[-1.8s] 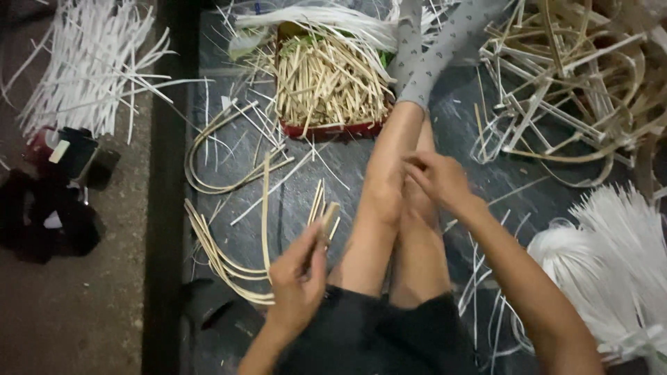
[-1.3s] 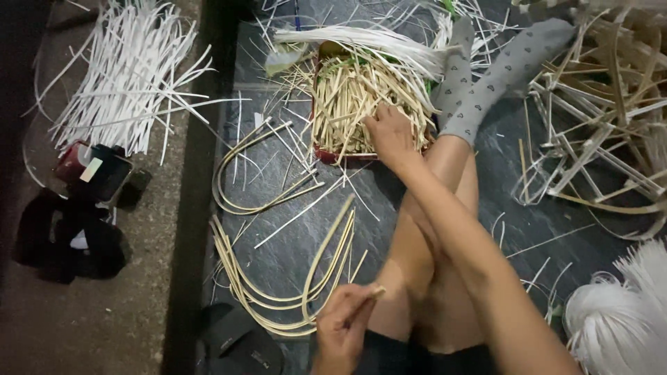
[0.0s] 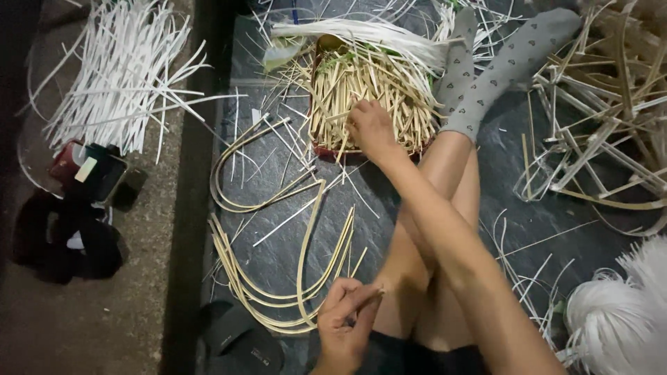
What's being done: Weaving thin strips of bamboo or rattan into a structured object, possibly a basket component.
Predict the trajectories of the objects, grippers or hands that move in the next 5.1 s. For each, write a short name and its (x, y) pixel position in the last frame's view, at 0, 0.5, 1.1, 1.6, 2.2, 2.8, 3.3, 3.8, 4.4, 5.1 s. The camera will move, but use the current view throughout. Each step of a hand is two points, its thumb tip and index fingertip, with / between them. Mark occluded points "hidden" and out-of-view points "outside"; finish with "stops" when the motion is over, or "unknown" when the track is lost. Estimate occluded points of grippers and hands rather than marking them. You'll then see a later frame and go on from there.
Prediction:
long curved bamboo strip: (300, 281) (304, 289) (306, 315) (346, 331) (380, 307) (364, 290) (371, 291) (382, 330) (316, 293) (324, 323)
short bamboo stick: hidden (377, 110) (375, 302) (401, 316) (438, 318) (419, 307) hidden hidden hidden hidden
white binding strip: hidden hidden hidden hidden hidden (542, 305) (426, 321) (423, 307) (437, 366) outside
left hand: (378, 300)/(378, 287) (374, 305)/(376, 289) (394, 336)/(389, 315) (410, 365)/(414, 354) (428, 370)/(431, 362) (408, 339)/(408, 329) (406, 340)/(410, 332) (428, 365)/(432, 359) (380, 309)/(380, 303) (400, 339)/(401, 331)
right hand: (346, 122)/(350, 118) (436, 93)/(427, 94) (412, 311)/(405, 304) (424, 365)/(431, 350) outside/(474, 371) (559, 314)/(559, 326) (404, 364)/(390, 324) (450, 348)/(439, 337) outside (447, 326)/(436, 318)

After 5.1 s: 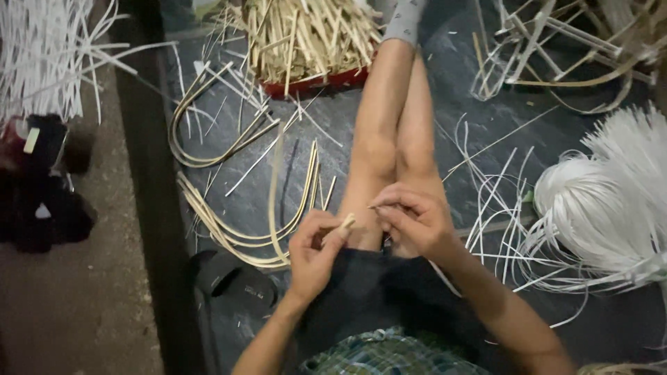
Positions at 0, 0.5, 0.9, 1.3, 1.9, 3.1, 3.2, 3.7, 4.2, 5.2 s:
long curved bamboo strip: (273, 229) (290, 236) (293, 231) (262, 234) (263, 234) (258, 229) (258, 228) (235, 218) (195, 218) (256, 228)
white binding strip: (442, 277) (411, 290) (410, 291) (424, 283) (362, 225) (368, 232) (366, 218) (372, 232) (362, 252) (387, 244)
left hand: (346, 234)/(346, 227) (348, 233)/(347, 218) (349, 233)/(348, 222) (347, 232)/(347, 221) (345, 238)/(345, 232) (356, 253)/(362, 243) (357, 255)/(364, 239) (360, 254)/(366, 243) (348, 249)/(351, 234) (371, 282)/(364, 267)
right hand: (383, 212)/(374, 207) (366, 222)/(370, 219) (364, 230)/(366, 223) (375, 236)/(370, 230) (355, 223)/(351, 214) (362, 213)/(369, 226) (369, 200)/(372, 217) (377, 234)/(371, 236) (371, 265)/(361, 264) (370, 232)/(362, 213)

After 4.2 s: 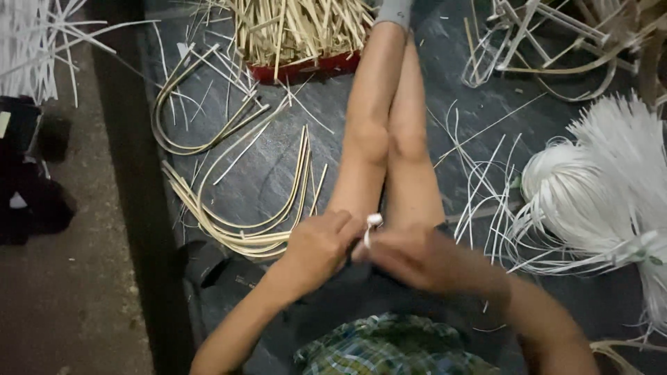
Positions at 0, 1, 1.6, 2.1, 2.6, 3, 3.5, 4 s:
long curved bamboo strip: (200, 198) (264, 207) (310, 149) (371, 131) (381, 136) (364, 150) (372, 132) (376, 125)
short bamboo stick: hidden hidden (449, 213) (362, 56) (376, 127) (358, 123) (433, 152) (441, 148)
white binding strip: (368, 240) (402, 225) (443, 178) (425, 156) (322, 185) (340, 199) (339, 195) (342, 187)
left hand: (353, 236)/(357, 222) (379, 266)/(374, 250) (324, 223)/(331, 213) (300, 120)/(303, 110) (321, 188)/(319, 175) (320, 201)/(322, 184) (339, 211)/(340, 198) (342, 206)/(338, 190)
right hand: (376, 253)/(366, 252) (377, 219)/(370, 199) (536, 168)/(526, 170) (640, 213)/(636, 200) (350, 183)/(351, 167) (358, 207)/(356, 204) (343, 188)/(348, 178) (348, 175)/(354, 164)

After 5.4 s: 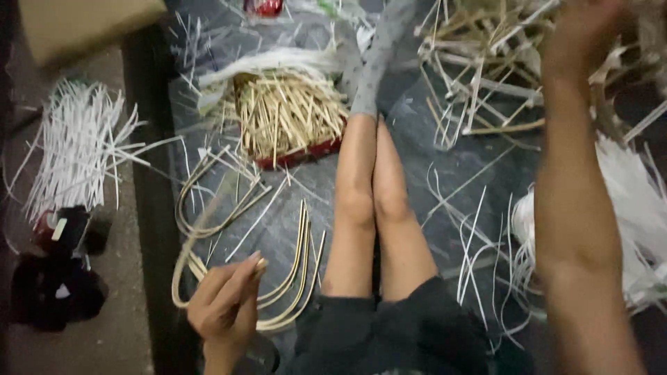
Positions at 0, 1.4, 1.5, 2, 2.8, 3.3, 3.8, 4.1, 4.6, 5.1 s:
white binding strip: hidden (360, 296) (360, 296) (360, 296) (360, 296) (360, 296) (360, 296) (396, 286) (311, 254) (375, 298)
long curved bamboo strip: (178, 271) (189, 255) (191, 256) (200, 262) (217, 282) (253, 278) (181, 299) (176, 320) (232, 312) (242, 289)
short bamboo stick: hidden hidden hidden (274, 95) (265, 245) (292, 245) (296, 306) (247, 304) (296, 299) (312, 289)
left hand: (256, 276)/(250, 264) (257, 265)/(252, 258) (257, 266)/(252, 258) (254, 267)/(250, 257) (287, 286)/(278, 271) (309, 297)/(302, 282) (296, 311)/(288, 307) (248, 313)/(243, 307) (294, 308)/(294, 298) (310, 298)/(311, 288)

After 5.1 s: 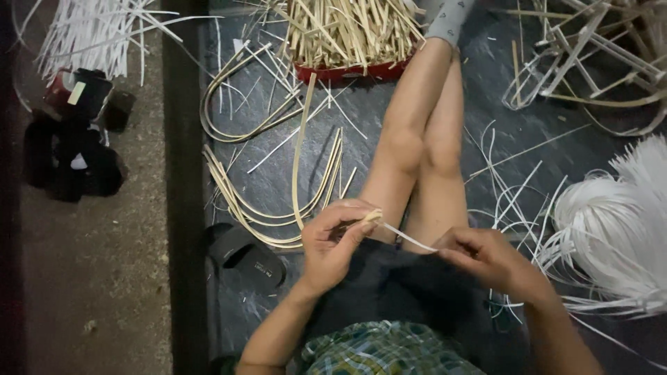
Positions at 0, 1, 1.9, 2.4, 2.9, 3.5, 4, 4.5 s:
white binding strip: (412, 241) (442, 233) (439, 238) (460, 226) (438, 238) (451, 260) (453, 229) (466, 227)
long curved bamboo strip: (295, 198) (343, 202) (348, 197) (347, 192) (353, 193) (361, 182) (360, 179) (369, 171)
short bamboo stick: (370, 217) (398, 227) (394, 231) (373, 229) (368, 225) (396, 232) (390, 227) (401, 223)
left hand: (366, 225)/(370, 215) (403, 233)/(406, 217) (407, 237)/(411, 223) (439, 251)/(455, 240) (438, 248)/(442, 242) (462, 249)/(473, 239) (461, 261)/(468, 248) (471, 266)/(481, 250)
right hand: (444, 252)/(440, 252) (430, 226)/(438, 223) (424, 230)/(430, 223) (457, 236)/(466, 227) (467, 243)/(471, 233) (444, 278)/(456, 286) (473, 216)/(467, 230) (489, 223)/(476, 235)

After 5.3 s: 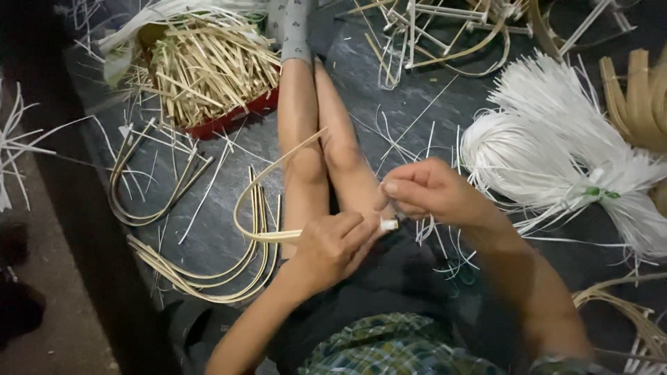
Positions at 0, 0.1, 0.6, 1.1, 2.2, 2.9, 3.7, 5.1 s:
white binding strip: (384, 213) (378, 213) (334, 224) (312, 236) (330, 188) (275, 220) (311, 149) (285, 229)
long curved bamboo strip: (238, 205) (236, 206) (236, 224) (224, 237) (263, 157) (277, 154) (268, 163) (272, 158)
short bamboo stick: (297, 234) (294, 234) (256, 243) hidden (185, 147) (297, 140) (320, 172) (298, 156)
left hand: (376, 235)/(375, 220) (381, 240)/(373, 223) (330, 233)/(326, 217) (292, 271)/(285, 254) (182, 194)/(179, 186) (274, 224)/(273, 211) (269, 234)/(264, 221) (268, 232)/(263, 216)
right hand: (388, 189)/(381, 207) (387, 183)/(382, 202) (337, 241)/(324, 237) (320, 230)/(314, 217) unknown

